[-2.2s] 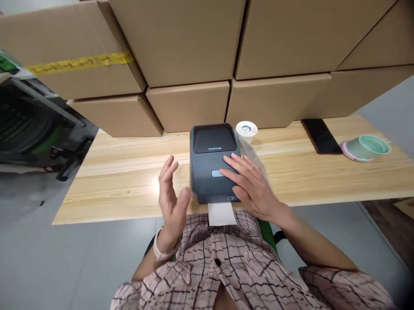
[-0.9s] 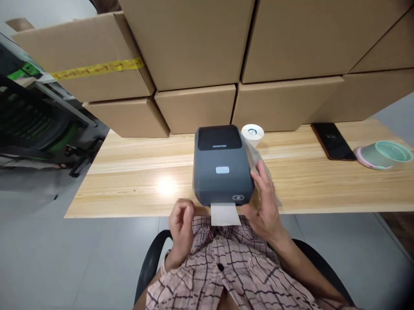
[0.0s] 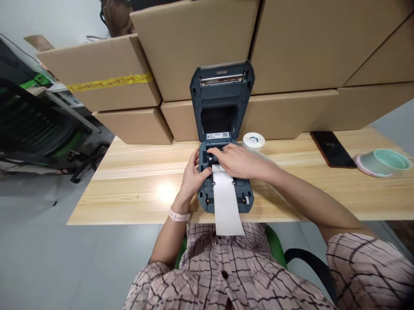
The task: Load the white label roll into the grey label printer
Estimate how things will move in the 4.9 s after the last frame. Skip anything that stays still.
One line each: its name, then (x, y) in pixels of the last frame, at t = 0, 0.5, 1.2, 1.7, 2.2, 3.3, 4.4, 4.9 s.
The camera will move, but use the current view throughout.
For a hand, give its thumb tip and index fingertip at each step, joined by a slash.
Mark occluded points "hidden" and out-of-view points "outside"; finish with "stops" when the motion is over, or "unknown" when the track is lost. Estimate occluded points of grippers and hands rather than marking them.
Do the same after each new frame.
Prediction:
grey label printer with hinged lid: (222, 142) (222, 142) (222, 142) (222, 142) (222, 142) (222, 142) hidden (224, 175)
large white label roll: (254, 142) (254, 142) (254, 142) (254, 142) hidden (220, 164) (220, 164) hidden
small white paper roll: (218, 168) (218, 172) (296, 152) (277, 159) stops
left hand: (213, 168)/(200, 147) (207, 169)/(200, 145) (207, 169)/(203, 149) (207, 170)/(205, 150) (206, 172)/(203, 149) (206, 170)/(205, 149) (225, 253)/(241, 240) (209, 185)/(192, 164)
right hand: (222, 159)/(211, 154) (223, 172)/(206, 159) (291, 159)/(290, 137) (271, 151)/(263, 129) unknown

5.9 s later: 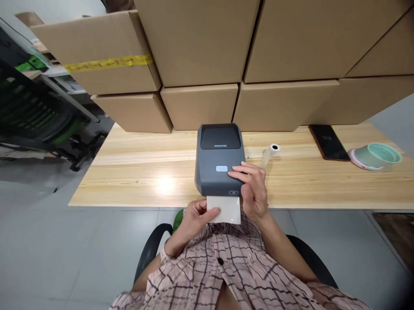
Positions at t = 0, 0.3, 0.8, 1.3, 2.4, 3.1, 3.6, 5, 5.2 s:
grey label printer with hinged lid: (220, 160) (220, 160) (221, 158) (224, 148) (221, 128) stops
large white label roll: hidden hidden hidden hidden (215, 151) (253, 129) stops
small white paper roll: (274, 149) (274, 149) (274, 149) (274, 149) (274, 149) (274, 149) (274, 149) (219, 159) (219, 159)
left hand: (221, 209)/(216, 218) (201, 197)/(199, 210) (206, 193)/(193, 170) (192, 175)/(190, 150) unknown
right hand: (244, 186)/(227, 174) (222, 183)/(221, 171) (242, 194)/(246, 170) (252, 182)/(262, 131) (218, 160)/(197, 131) (249, 137)/(243, 108) (275, 152)/(267, 138) (218, 195)/(211, 183) (214, 195)/(208, 184)

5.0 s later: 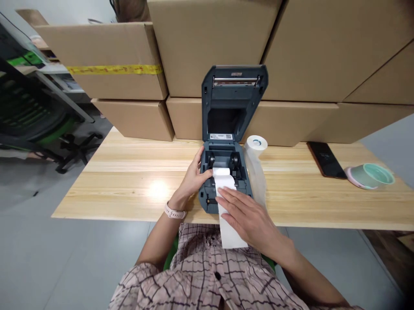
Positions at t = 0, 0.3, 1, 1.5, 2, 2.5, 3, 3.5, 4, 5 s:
grey label printer with hinged lid: (226, 142) (226, 142) (223, 141) (226, 174) (226, 174) (226, 174) (226, 174) (232, 162) (227, 142) (227, 142)
small white paper roll: (221, 172) (221, 172) (221, 172) (221, 172) (221, 172) (221, 172) (221, 172) (221, 172) (221, 172) (295, 161)
left hand: (216, 168)/(206, 144) (217, 168)/(206, 145) (230, 239)/(247, 220) (206, 185)/(192, 161) (215, 194)/(194, 169) (230, 229)/(222, 239) (203, 209)/(200, 228) (204, 172)/(196, 151) (216, 168)/(205, 144) (209, 170)/(204, 146)
right hand: (223, 213)/(216, 199) (219, 213)/(213, 200) (274, 62)/(257, 52) (253, 205)/(235, 190) (246, 199)/(233, 192) (249, 196)/(233, 185) (229, 205)/(227, 189) (267, 181)/(281, 141) (232, 146)/(220, 139) (289, 169)/(287, 159)

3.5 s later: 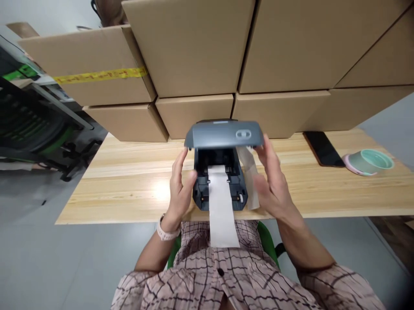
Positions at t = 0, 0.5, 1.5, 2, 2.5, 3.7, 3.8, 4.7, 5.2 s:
grey label printer with hinged lid: (222, 159) (217, 139) (217, 139) (217, 139) (217, 139) (217, 139) (217, 139) (220, 159) (218, 171)
large white label roll: (249, 140) (249, 140) (249, 140) (249, 141) (232, 146) (215, 161) (215, 161) (215, 161) hidden
small white paper roll: (217, 170) (217, 170) (286, 153) (274, 156) stops
left hand: (195, 171)/(186, 150) (209, 166)/(197, 143) (202, 168)/(197, 145) (202, 169)/(195, 143) (201, 169)/(196, 144) (200, 167)/(197, 146) (202, 169)/(204, 150) (187, 220)/(197, 223) (209, 189)/(185, 161)
right hand: (253, 176)/(264, 135) (221, 143)/(210, 137) (281, 161)/(280, 152) (253, 151)/(246, 131) (230, 160)/(220, 139) (214, 223)/(209, 194) (212, 224)/(209, 195) (273, 139)/(232, 120) (242, 202)/(228, 182)

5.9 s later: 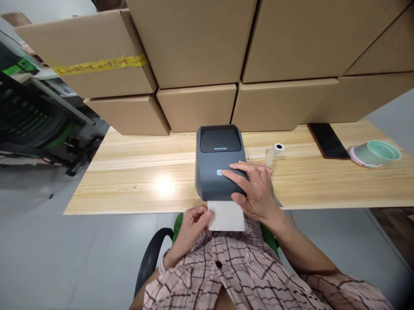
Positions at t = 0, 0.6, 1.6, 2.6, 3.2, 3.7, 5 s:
grey label printer with hinged lid: (221, 163) (221, 163) (224, 151) (220, 131) stops
large white label roll: hidden hidden hidden (214, 154) (255, 129) (254, 134) (254, 134)
left hand: (211, 210)/(211, 224) (222, 209)/(219, 218) (180, 169)/(184, 143) (206, 162)/(192, 134) (205, 163)/(194, 135) (205, 162)/(197, 136) (209, 159)/(200, 138)
right hand: (233, 198)/(221, 172) (219, 195)/(219, 176) (257, 175)/(269, 121) (220, 165)/(199, 135) (251, 139)/(248, 115) (287, 150)/(282, 131) (224, 198)/(210, 192)

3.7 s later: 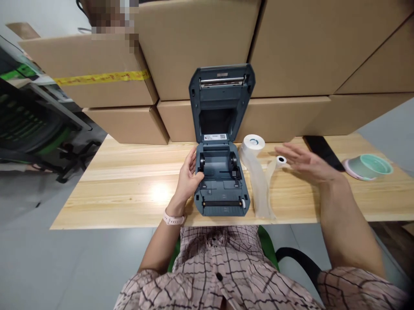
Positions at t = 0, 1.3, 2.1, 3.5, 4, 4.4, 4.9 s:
grey label printer with hinged lid: (220, 142) (220, 142) (220, 142) (220, 142) (222, 174) (224, 163) (220, 153)
left hand: (204, 173)/(197, 146) (208, 170)/(200, 149) (210, 175)/(208, 156) (196, 198)/(188, 175) (222, 218)/(195, 184) (222, 215)/(190, 182) (195, 178)/(182, 158)
right hand: (286, 162)/(280, 142) (224, 212)/(210, 206) (250, 191)/(236, 178) (233, 209)/(222, 189) (241, 223)/(238, 189) (254, 154)/(248, 105) (280, 67)/(234, 73)

